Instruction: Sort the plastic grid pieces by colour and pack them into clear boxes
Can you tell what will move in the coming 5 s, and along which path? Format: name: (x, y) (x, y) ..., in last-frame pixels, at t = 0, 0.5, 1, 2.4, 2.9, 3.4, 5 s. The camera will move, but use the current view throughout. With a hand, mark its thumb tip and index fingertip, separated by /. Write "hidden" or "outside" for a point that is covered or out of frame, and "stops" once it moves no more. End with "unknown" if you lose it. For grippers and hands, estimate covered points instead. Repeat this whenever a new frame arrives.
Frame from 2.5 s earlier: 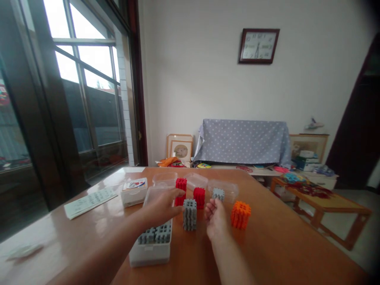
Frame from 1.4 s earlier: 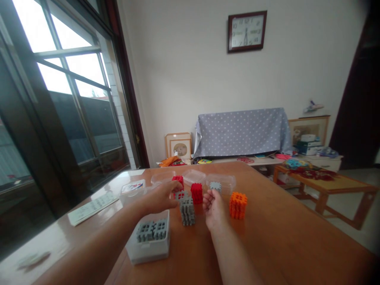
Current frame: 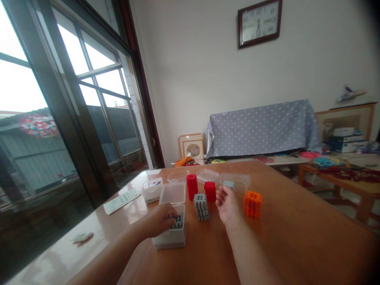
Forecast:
grey plastic grid piece: (200, 197) (200, 197) (200, 197) (200, 197) (200, 197) (200, 197) (193, 193)
left hand: (172, 222)/(176, 221) (170, 221)/(176, 219) (177, 218)/(177, 227) (181, 234)/(177, 237) (182, 235)/(176, 241) (169, 216)/(172, 216) (190, 201)/(194, 193)

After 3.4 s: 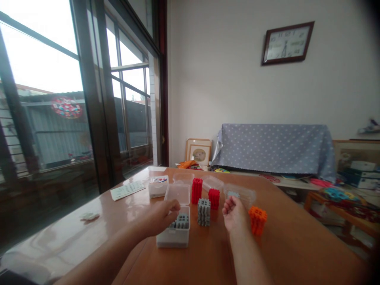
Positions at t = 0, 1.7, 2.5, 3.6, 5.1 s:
grey plastic grid piece: (204, 203) (199, 196) (172, 214) (170, 219) hidden
left hand: (176, 212)/(178, 213) (197, 202)/(201, 196) (167, 221)/(174, 213) (164, 223)/(169, 219) (199, 209)/(206, 200)

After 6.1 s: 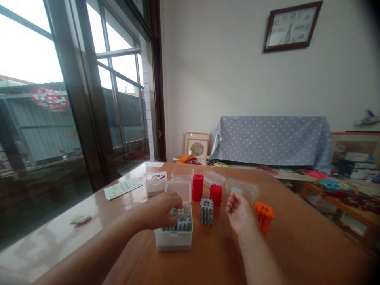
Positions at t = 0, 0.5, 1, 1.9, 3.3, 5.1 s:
grey plastic grid piece: (207, 203) (207, 203) (207, 203) (206, 202) (182, 201) (168, 219)
left hand: (173, 221)/(181, 212) (177, 230)/(180, 220) (176, 226)/(180, 219) (204, 211)/(210, 203) (177, 209)/(184, 201) (162, 224)/(169, 220)

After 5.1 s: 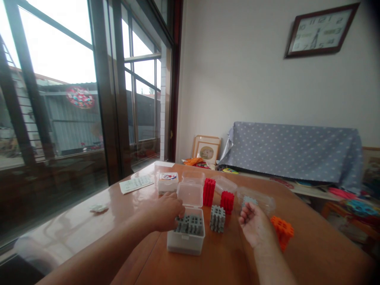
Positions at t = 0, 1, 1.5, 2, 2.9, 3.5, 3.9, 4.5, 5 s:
grey plastic grid piece: (218, 210) (219, 209) (219, 208) (202, 204) (194, 218) stops
left hand: (174, 224)/(181, 220) (215, 219)/(220, 208) (217, 216)/(221, 207) (197, 209)/(204, 203) (190, 225)/(194, 220) (191, 227)/(194, 221) (191, 213)/(193, 211) (180, 187)/(180, 192) (174, 191)/(174, 196)

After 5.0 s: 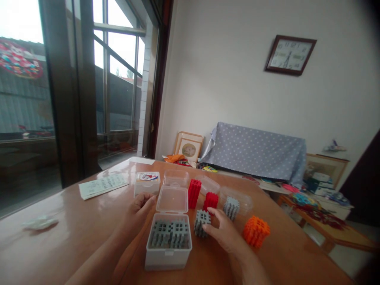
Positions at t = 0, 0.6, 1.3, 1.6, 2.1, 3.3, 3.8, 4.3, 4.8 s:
grey plastic grid piece: (204, 216) (205, 211) (165, 225) stops
left hand: (157, 198)/(155, 203) (158, 200)/(157, 201) (160, 204)/(160, 201) stops
right hand: (206, 226)/(207, 209) (207, 219)/(210, 207) (164, 239)/(165, 218) (164, 241)/(165, 217) (179, 218)/(178, 210) (208, 222)/(209, 215) (212, 220)/(209, 207) (209, 221)/(208, 207) (208, 217)/(209, 206)

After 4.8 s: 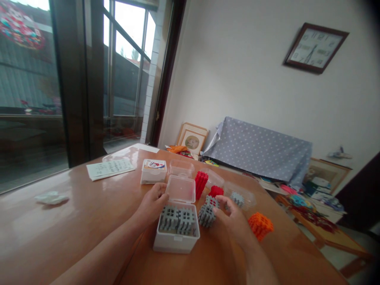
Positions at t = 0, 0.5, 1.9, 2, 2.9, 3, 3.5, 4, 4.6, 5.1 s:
grey plastic grid piece: (212, 203) (188, 212) (187, 215) (187, 215) (187, 215) (187, 215) hidden hidden hidden hidden
grey plastic grid piece: hidden hidden (209, 210) (209, 210) (209, 204) (202, 206) (174, 213) stops
left hand: (169, 195)/(170, 189) (169, 195)/(169, 190) (169, 196)/(169, 189) (169, 196)/(169, 189) (169, 195)/(169, 190) (169, 195)/(169, 190) (168, 196)/(169, 189) (171, 198)/(170, 189) stops
right hand: (216, 209)/(216, 199) (191, 222)/(189, 211) (211, 218)/(214, 205) (211, 219)/(213, 206) (210, 213)/(211, 203) (202, 216)/(202, 207) (173, 223)/(173, 213) (186, 216)/(183, 210) (195, 210)/(194, 203) (211, 219)/(213, 205)

